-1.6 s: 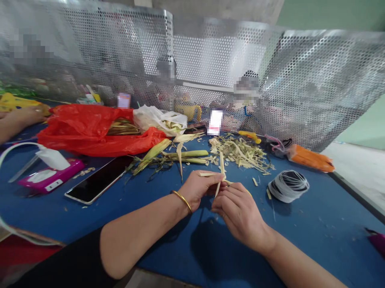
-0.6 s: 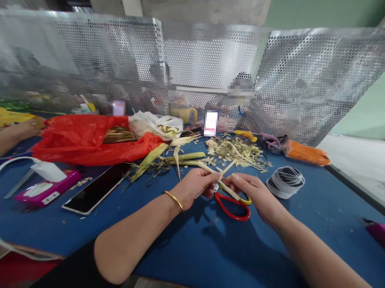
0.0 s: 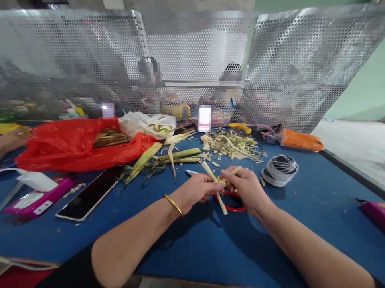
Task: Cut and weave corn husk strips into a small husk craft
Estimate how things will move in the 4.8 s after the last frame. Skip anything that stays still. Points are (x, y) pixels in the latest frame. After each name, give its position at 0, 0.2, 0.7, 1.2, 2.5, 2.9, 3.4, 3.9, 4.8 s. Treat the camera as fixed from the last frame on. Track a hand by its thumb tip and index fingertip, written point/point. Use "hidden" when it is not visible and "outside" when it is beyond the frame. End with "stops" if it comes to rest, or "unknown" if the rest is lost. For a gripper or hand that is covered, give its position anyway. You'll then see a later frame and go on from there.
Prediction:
woven corn husk cross: (217, 183) (218, 189) (223, 192) (225, 193) (219, 182) (221, 185) (222, 183) (225, 195) (223, 197)
left hand: (230, 185)/(223, 193) (230, 191)/(225, 199) (235, 192)/(234, 206) (234, 189)/(233, 207) (225, 180)/(223, 191) (227, 184)/(224, 193) (229, 182)/(225, 190) (234, 193)/(228, 203) (235, 196)/(235, 200)
right hand: (220, 170)/(226, 179) (222, 171)/(222, 171) (219, 176)/(227, 184) (221, 172)/(230, 182) (223, 169)/(222, 176) (227, 165)/(228, 172) (229, 163)/(227, 170) (221, 181)/(220, 185) (220, 182)/(222, 188)

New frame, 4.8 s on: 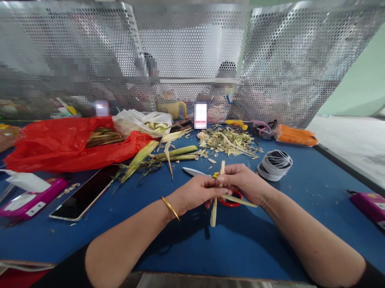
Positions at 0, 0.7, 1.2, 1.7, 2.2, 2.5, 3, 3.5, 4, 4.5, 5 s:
woven corn husk cross: (219, 192) (215, 185) (211, 177) (209, 164) (207, 169) (210, 160) (212, 165) (211, 173) (213, 184) (213, 185) (209, 172)
left hand: (231, 191)/(231, 195) (224, 181)/(222, 191) (217, 169)/(219, 178) (216, 168)/(213, 169) (216, 169)/(212, 169) (205, 176)/(214, 159) (211, 165)/(218, 160) (218, 167)/(218, 174) (222, 181)/(220, 191) (219, 177)/(217, 192) (210, 170)/(218, 175)
right hand: (216, 177)/(218, 183) (224, 157)/(219, 167) (225, 162)/(224, 162) (212, 184)/(210, 185) (212, 191)/(209, 198) (218, 178)/(217, 183) (224, 172)/(226, 185) (223, 165)/(218, 159) (218, 170)/(217, 173) (222, 170)/(223, 175) (216, 177)/(210, 179)

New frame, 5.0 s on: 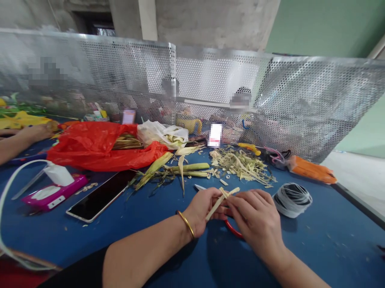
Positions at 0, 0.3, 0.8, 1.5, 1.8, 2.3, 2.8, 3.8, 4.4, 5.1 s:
woven corn husk cross: (225, 195) (226, 195) (227, 196) (222, 189) (220, 191) (230, 200) (228, 195) (227, 200) (228, 203) (235, 214)
left hand: (225, 193)/(233, 200) (232, 193)/(233, 197) (232, 196)/(235, 195) (222, 189)/(222, 188) (225, 192)/(223, 190) (239, 203)/(233, 201) (230, 194)/(223, 191) (233, 203)/(228, 198) (231, 206)/(231, 204) (237, 220)/(233, 225)
right hand: (233, 202)/(227, 204) (228, 207)/(221, 206) (228, 205)/(226, 211) (236, 196)/(231, 195) (231, 205)/(220, 204) (235, 194)/(236, 203) (233, 195)/(234, 196) (232, 199)/(233, 203) (232, 200)/(235, 197) (233, 198)/(235, 203)

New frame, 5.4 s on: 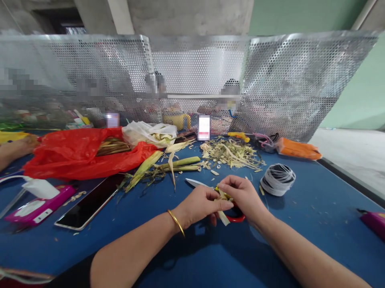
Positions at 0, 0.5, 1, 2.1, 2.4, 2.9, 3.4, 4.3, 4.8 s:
woven corn husk cross: (224, 201) (220, 198) (219, 194) (214, 182) (213, 185) (213, 182) (211, 184) (221, 202) (216, 193)
left hand: (232, 206)/(224, 213) (233, 200)/(225, 209) (228, 196)/(222, 203) (222, 181)/(220, 188) (220, 180)/(217, 188) (219, 180)/(215, 188) (216, 181)/(212, 187) (228, 201)/(222, 211) (225, 185)/(220, 197)
right hand: (217, 185)/(221, 191) (217, 182)/(218, 187) (223, 179)/(226, 185) (215, 196)/(214, 203) (210, 206)/(207, 213) (214, 188)/(222, 201) (218, 189)/(231, 200) (219, 181)/(225, 190) (221, 177)/(224, 186)

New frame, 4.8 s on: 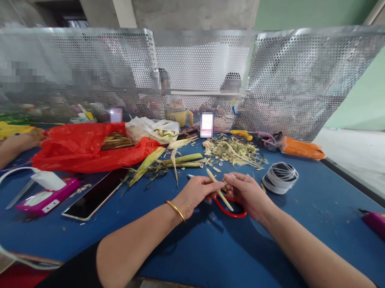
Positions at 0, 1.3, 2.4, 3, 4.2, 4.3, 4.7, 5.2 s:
woven corn husk cross: (219, 189) (215, 178) (218, 179) (221, 179) (221, 182) (221, 183) (222, 175) (227, 170)
left hand: (229, 182)/(223, 193) (222, 181)/(217, 176) (221, 181)/(220, 179) (225, 177)/(228, 178) (216, 168)/(229, 178) (219, 173)/(228, 180) (206, 159)/(212, 167) (169, 154)/(170, 160)
right hand: (225, 174)/(227, 183) (214, 195)/(218, 210) (219, 189)/(220, 202) (225, 182)/(220, 190) (225, 185)/(221, 188) (225, 183)/(223, 190) (227, 178)/(224, 186) (232, 174)/(229, 175)

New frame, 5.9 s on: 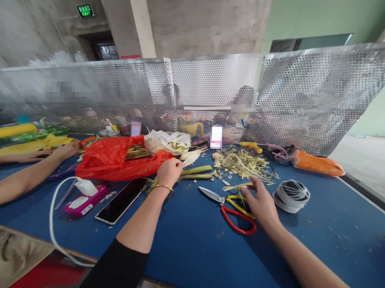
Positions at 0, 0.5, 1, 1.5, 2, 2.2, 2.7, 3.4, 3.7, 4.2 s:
wide pale corn husk: (193, 154) (195, 154) (196, 153) (221, 162) (223, 170) (223, 170) (227, 168) (214, 155) (185, 157) (185, 157)
long tapered corn husk strip: (190, 158) (201, 183) (201, 183) (201, 183) (201, 183) (201, 183) (201, 183) (201, 183) (201, 183) hidden
narrow pale corn husk strip: hidden hidden hidden hidden hidden hidden hidden (193, 154) (202, 166) (220, 180)
left hand: (182, 163)/(181, 167) (186, 156)/(186, 156) (186, 159)/(187, 159) (218, 179)/(212, 181) (224, 193)/(217, 190) (222, 189)/(217, 192) (190, 166)/(192, 170) (190, 157)/(186, 156) (198, 165)/(194, 164) (212, 178)/(211, 186)
right hand: (243, 187)/(247, 178) (243, 188)/(244, 181) (247, 186)/(246, 181) (225, 178)/(225, 175) (222, 182)/(223, 186) (222, 182)/(224, 187) (228, 177)/(229, 184) (216, 157)/(219, 165) (195, 171)/(198, 164) (228, 174)/(230, 177)

